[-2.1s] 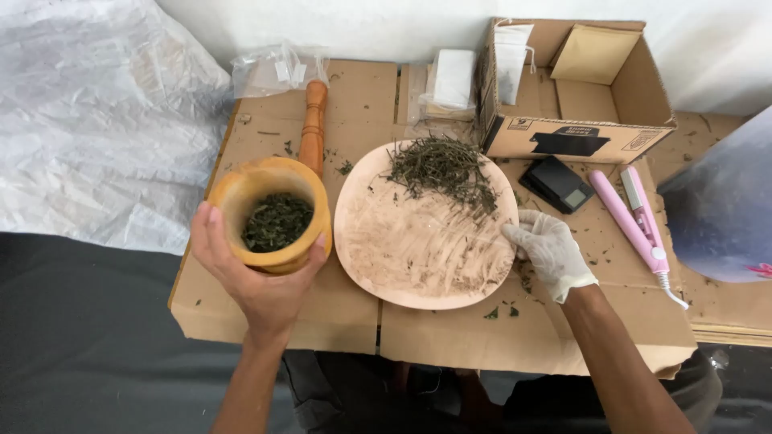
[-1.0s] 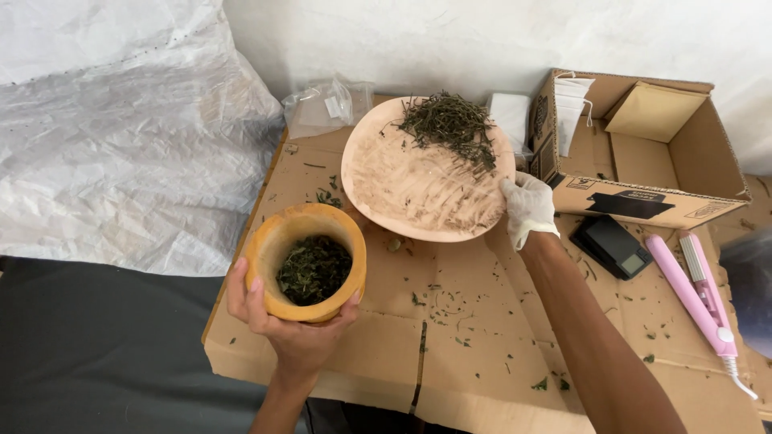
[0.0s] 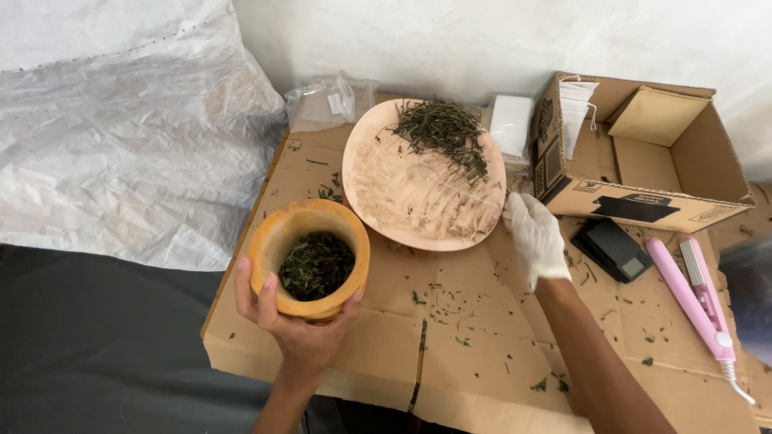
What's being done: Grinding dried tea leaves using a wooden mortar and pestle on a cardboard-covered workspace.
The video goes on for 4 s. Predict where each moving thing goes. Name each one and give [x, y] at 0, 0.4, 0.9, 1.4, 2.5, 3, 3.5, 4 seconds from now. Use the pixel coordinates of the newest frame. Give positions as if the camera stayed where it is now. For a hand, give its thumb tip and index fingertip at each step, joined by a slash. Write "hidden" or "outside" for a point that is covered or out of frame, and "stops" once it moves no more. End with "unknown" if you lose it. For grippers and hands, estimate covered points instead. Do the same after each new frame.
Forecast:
wooden mortar: [309, 262] [311, 262] [311, 262] [311, 262] [313, 274] [522, 299] [552, 301] [558, 292]
wooden pestle: hidden hidden hidden [322, 145] [347, 204] [608, 244] [690, 268] outside
left hand: [358, 287]/[275, 279] [228, 255]/[192, 234] [368, 205]/[349, 182] [323, 182]/[311, 184] [315, 292]/[273, 239] [559, 355]/[503, 238] [581, 358]/[557, 229] [600, 373]/[585, 232]
right hand: [511, 196]/[516, 193] [432, 255]/[439, 224] [434, 246]/[445, 240] [437, 253]/[443, 235] [334, 254]/[328, 208] [559, 276]/[557, 237] [651, 258]/[617, 165] [726, 233]/[727, 225]

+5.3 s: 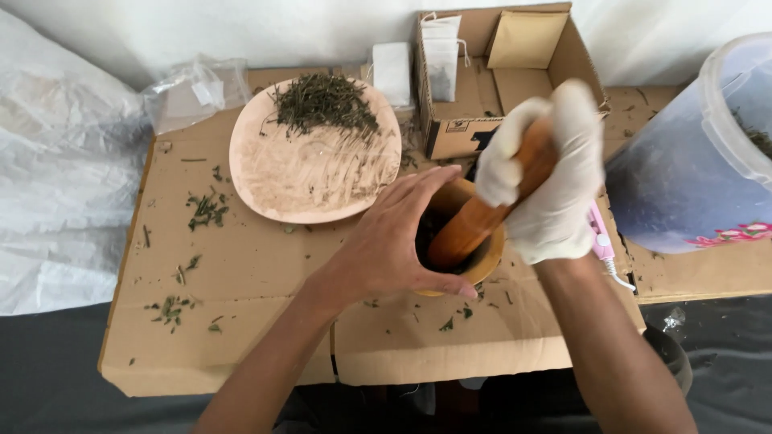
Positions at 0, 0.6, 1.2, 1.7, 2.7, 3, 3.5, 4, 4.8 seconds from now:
wooden pestle: [498, 197] [497, 177] [482, 221] [494, 216] [509, 201] [493, 200] [475, 206] [490, 201] [461, 196]
left hand: [475, 297]/[461, 170] [477, 290]/[437, 158] [473, 289]/[425, 150] [476, 290]/[433, 153] [472, 284]/[430, 156] [472, 280]/[432, 156] [473, 280]/[436, 157] [474, 279]/[438, 156] [474, 280]/[445, 173]
right hand: [569, 86]/[512, 164] [502, 117]/[500, 147] [483, 182]/[485, 205] [496, 166]/[499, 194] [523, 146]/[514, 188] [485, 170]/[484, 187] [482, 149]/[486, 165] [507, 124]/[512, 156] [440, 145]/[448, 163]

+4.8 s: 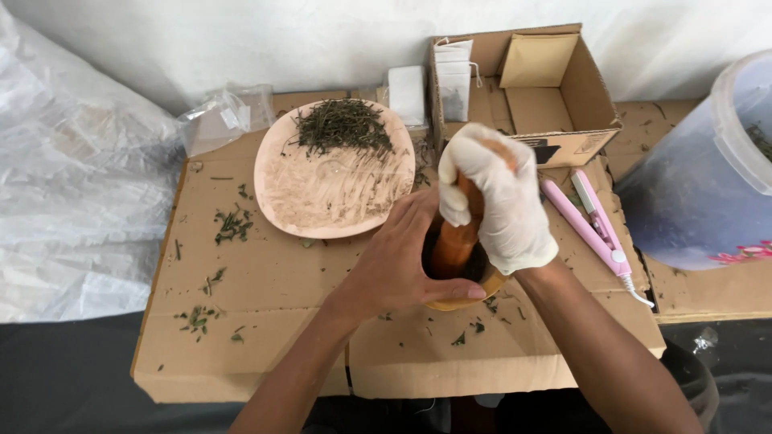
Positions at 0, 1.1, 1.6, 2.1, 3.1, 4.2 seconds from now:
wooden mortar: [462, 253] [456, 257] [456, 259] [463, 252] [453, 241] [447, 246]
wooden pestle: [468, 212] [462, 224] [467, 220] [487, 208] [491, 202] [474, 211]
left hand: [481, 292]/[456, 190] [479, 304]/[459, 200] [479, 302]/[459, 207] [483, 327]/[467, 189] [453, 317]/[468, 180] [468, 291]/[463, 179]
right hand: [448, 165]/[456, 182] [443, 192]/[450, 213] [438, 182]/[448, 213] [513, 123]/[496, 161] [486, 136]/[482, 151] [462, 162]/[464, 190]

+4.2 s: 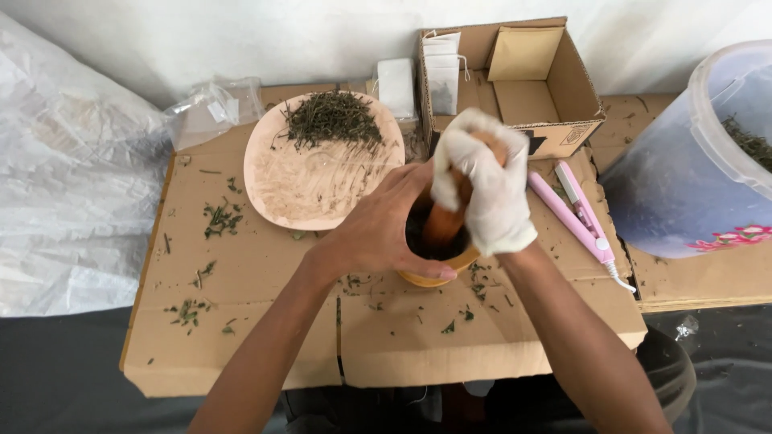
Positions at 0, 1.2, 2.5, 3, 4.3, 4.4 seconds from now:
wooden pestle: [458, 193] [454, 175] [472, 200] [483, 194] [455, 189] [456, 189]
left hand: [455, 274]/[449, 166] [456, 273]/[443, 172] [460, 272]/[442, 151] [458, 271]/[442, 154] [460, 276]/[450, 159] [457, 278]/[449, 160]
right hand: [447, 146]/[448, 173] [436, 144]/[444, 170] [466, 152]/[465, 187] [506, 128]/[489, 169] [442, 142]/[438, 171] [450, 139]/[445, 164]

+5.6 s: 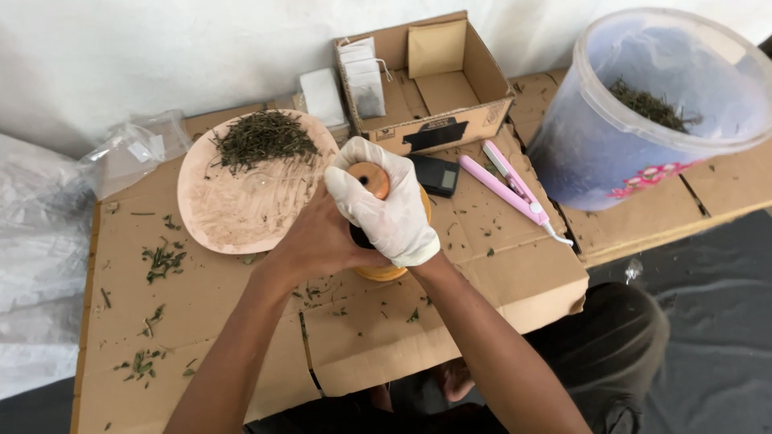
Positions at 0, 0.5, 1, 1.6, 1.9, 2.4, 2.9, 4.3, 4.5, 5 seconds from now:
wooden mortar: [381, 227] [378, 217] [372, 211] [380, 222] [381, 220] [378, 227] [379, 224] [384, 217] stops
wooden pestle: [368, 199] [364, 193] [367, 194] [364, 206] [372, 207] [382, 202] [383, 203] [388, 161] [376, 176] [378, 177]
left hand: [406, 267]/[389, 185] [415, 288]/[403, 217] [393, 291]/[392, 229] [419, 276]/[411, 197] [411, 274]/[399, 192] [407, 261]/[390, 174] [408, 261]/[388, 170] [411, 263]/[377, 157] stops
right hand: [324, 169]/[329, 186] [317, 171]/[321, 178] [325, 178]/[331, 181] [314, 189]/[322, 186] [325, 184]/[328, 185] [348, 169]/[349, 192] [340, 187]/[347, 205] [365, 123]/[360, 142] [357, 134]/[353, 157] [359, 119]/[359, 140]

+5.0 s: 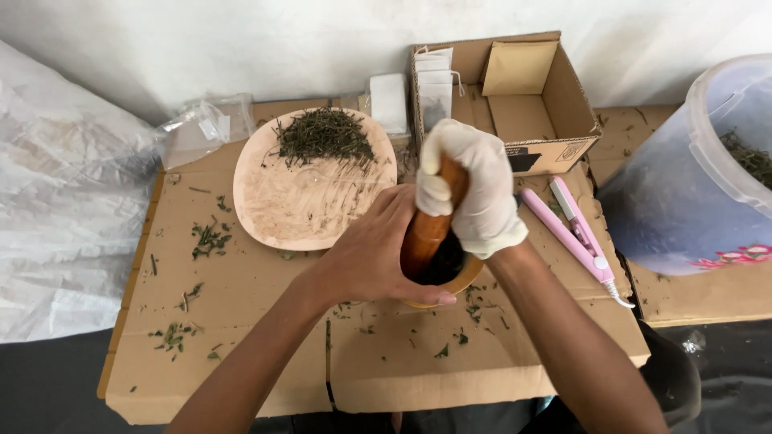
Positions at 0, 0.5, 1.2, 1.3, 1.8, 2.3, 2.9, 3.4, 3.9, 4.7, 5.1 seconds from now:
wooden pestle: [435, 211] [437, 217] [461, 202] [453, 196] [449, 200] [443, 211] [445, 223] [443, 220] [442, 232] [473, 210] [468, 225]
right hand: [428, 148]/[422, 168] [418, 174]/[412, 197] [443, 155]/[440, 184] [443, 136]/[435, 164] [420, 154]/[416, 182] [406, 166]/[404, 188] [455, 154]/[442, 188] [449, 149]/[439, 179] [431, 184]/[424, 215] [454, 155]/[452, 207] [475, 165]/[472, 184]

